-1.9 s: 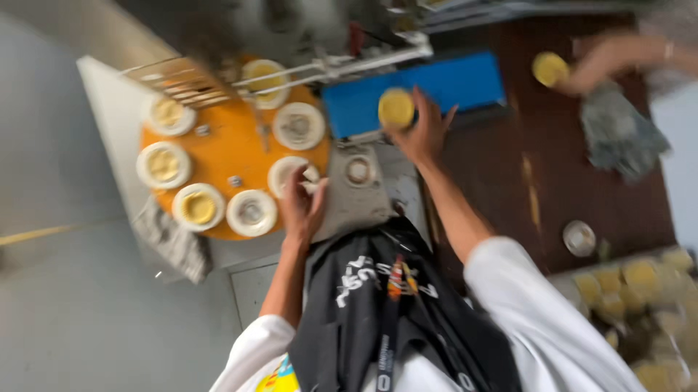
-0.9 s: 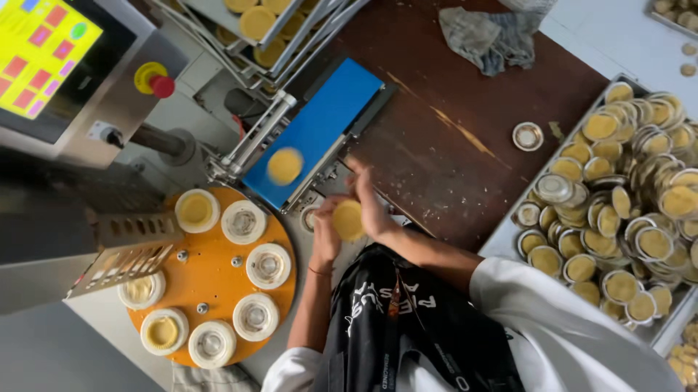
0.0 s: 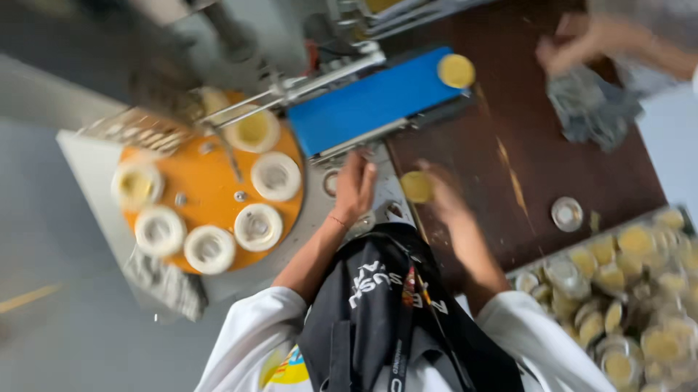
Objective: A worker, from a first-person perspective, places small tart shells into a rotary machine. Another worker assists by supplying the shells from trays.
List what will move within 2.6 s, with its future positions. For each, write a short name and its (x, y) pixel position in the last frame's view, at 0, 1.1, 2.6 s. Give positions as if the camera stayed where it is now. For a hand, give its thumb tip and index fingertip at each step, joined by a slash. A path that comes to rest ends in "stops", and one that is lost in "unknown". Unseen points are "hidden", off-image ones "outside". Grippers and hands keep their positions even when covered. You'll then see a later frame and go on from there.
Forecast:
yellow tart shell: (417, 186) (469, 144) (469, 144)
yellow tart shell: (252, 128) (365, 103) (375, 175)
left hand: (371, 167)/(368, 159) (322, 189)/(308, 178) (323, 168)/(336, 134)
right hand: (431, 161)/(421, 158) (357, 122)/(387, 90) (426, 153)/(389, 137)

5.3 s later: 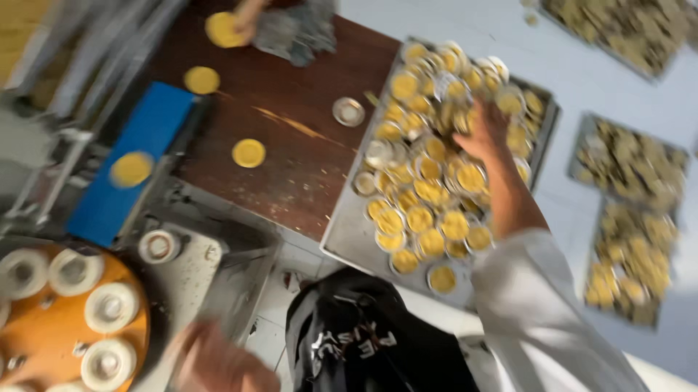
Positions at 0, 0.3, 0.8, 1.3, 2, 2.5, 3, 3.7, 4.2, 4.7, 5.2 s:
stack of metal tart tins: hidden (456, 130) (411, 164) (357, 205) (158, 337) (103, 366) (138, 314) hidden hidden hidden hidden
small stack of metal tart tins: hidden hidden hidden hidden hidden hidden hidden hidden (439, 135) (394, 143) (381, 144)
right hand: (454, 135)/(475, 95) (452, 154)/(466, 119) (494, 112)/(507, 105) (365, 189)/(351, 186) (143, 317)/(128, 326) (105, 336)/(90, 328) (131, 297)/(114, 304) (190, 347)/(171, 310) (265, 249)/(269, 221) (394, 165)/(398, 126) (395, 161)/(394, 127)

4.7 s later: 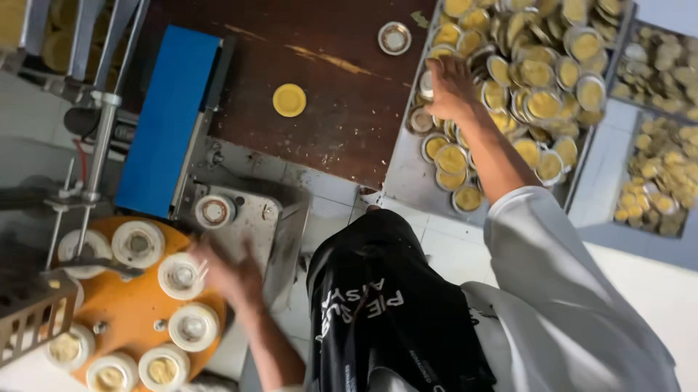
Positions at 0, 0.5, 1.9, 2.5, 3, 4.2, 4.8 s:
metal tart tin with dough: hidden hidden hidden hidden hidden (206, 259) (182, 271)
left hand: (245, 235)/(208, 233) (328, 204)/(302, 190) (158, 352)/outside (211, 223)/(173, 230) (237, 227)/(196, 237) (190, 330)/(181, 337) (194, 308)/(168, 327)
right hand: (425, 107)/(428, 59) (428, 103)/(426, 62) (215, 285)/(196, 263) (429, 81)/(445, 33) (426, 56)/(438, 9) (198, 266)/(178, 254) (186, 88)/(184, 20)

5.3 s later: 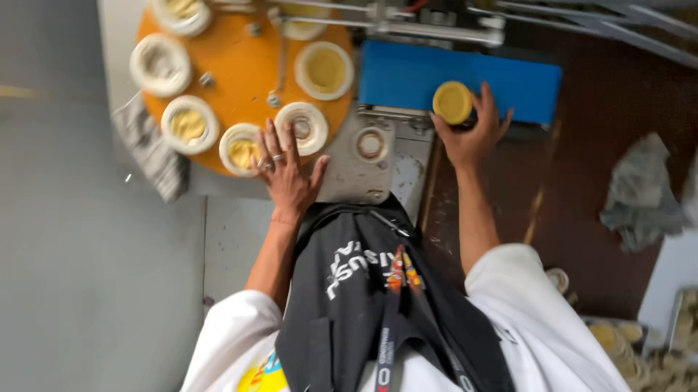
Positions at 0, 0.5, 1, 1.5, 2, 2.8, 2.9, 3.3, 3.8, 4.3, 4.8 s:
yellow tart shell: (453, 101) (333, 154) (284, 180) (234, 205) (272, 186) (379, 220) (382, 240) (443, 225) (459, 229) stops
left hand: (329, 159)/(288, 124) (257, 144)/(216, 118) (256, 142)/(241, 106) (211, 196)/(250, 154) (196, 164)/(225, 124) (361, 226)/(396, 201) (382, 210)/(405, 232) (428, 201)/(437, 199) (386, 197)/(387, 188) (400, 217)/(397, 204) (393, 218)/(394, 206)
right hand: (429, 117)/(487, 83) (329, 181)/(366, 127) (289, 194)/(326, 158) (247, 227)/(277, 163) (330, 180)/(300, 142) (424, 229)/(425, 199) (459, 250)/(453, 216) (447, 222)/(465, 220) (593, 329)/(640, 346) (572, 331)/(615, 343) (596, 359)/(639, 362)

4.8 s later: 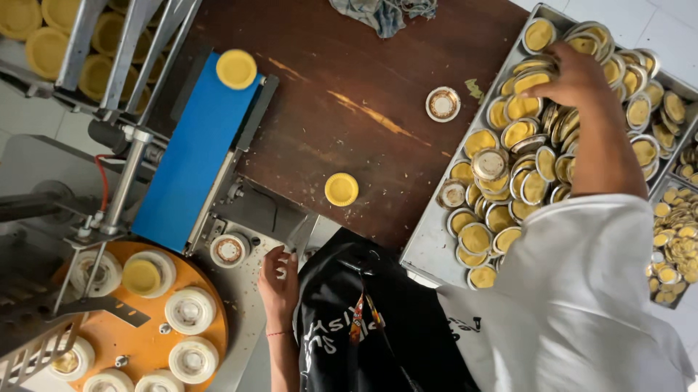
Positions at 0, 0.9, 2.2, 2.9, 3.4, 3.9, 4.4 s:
bunch of tart tins with dough: (534, 83) (286, 268) (188, 356) (179, 363) (187, 332) (193, 351) (192, 371)
left hand: (292, 257)/(285, 249) (265, 299)/(243, 285) outside outside/(163, 388) outside (159, 386)/(135, 386) outside
right hand: (523, 98)/(548, 48) (277, 275)/(296, 243) (169, 370)/(172, 343) (174, 359)/(172, 329) (164, 333)/(170, 319) (168, 346)/(173, 352) (171, 366)/(189, 358)

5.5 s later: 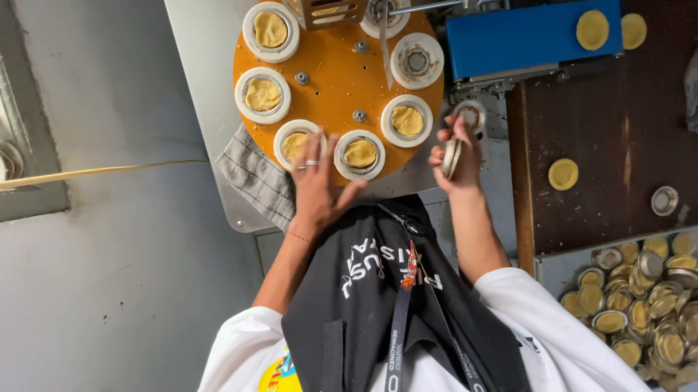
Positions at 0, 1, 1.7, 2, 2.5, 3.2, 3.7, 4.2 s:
bunch of tart tins with dough: (452, 158) (475, 152) (443, 135) (402, 117) (394, 126) stops
yellow tart shell: hidden hidden (420, 6) (420, 6) (420, 6) (464, 111) (468, 141) (477, 150)
left hand: (369, 184)/(336, 134) (427, 158)/(433, 112) (442, 140)/(437, 127) (437, 155)/(417, 120) (403, 132)/(358, 115) (433, 129)/(421, 104) (475, 116)/(485, 109) (495, 118)/(505, 126)
right hand: (463, 119)/(450, 122) (500, 130)/(463, 118) (486, 116)/(467, 93) (517, 99)/(505, 83) (503, 76)/(542, 38) (464, 149)/(494, 69) (534, 94)/(496, 61) (544, 105)/(512, 79)

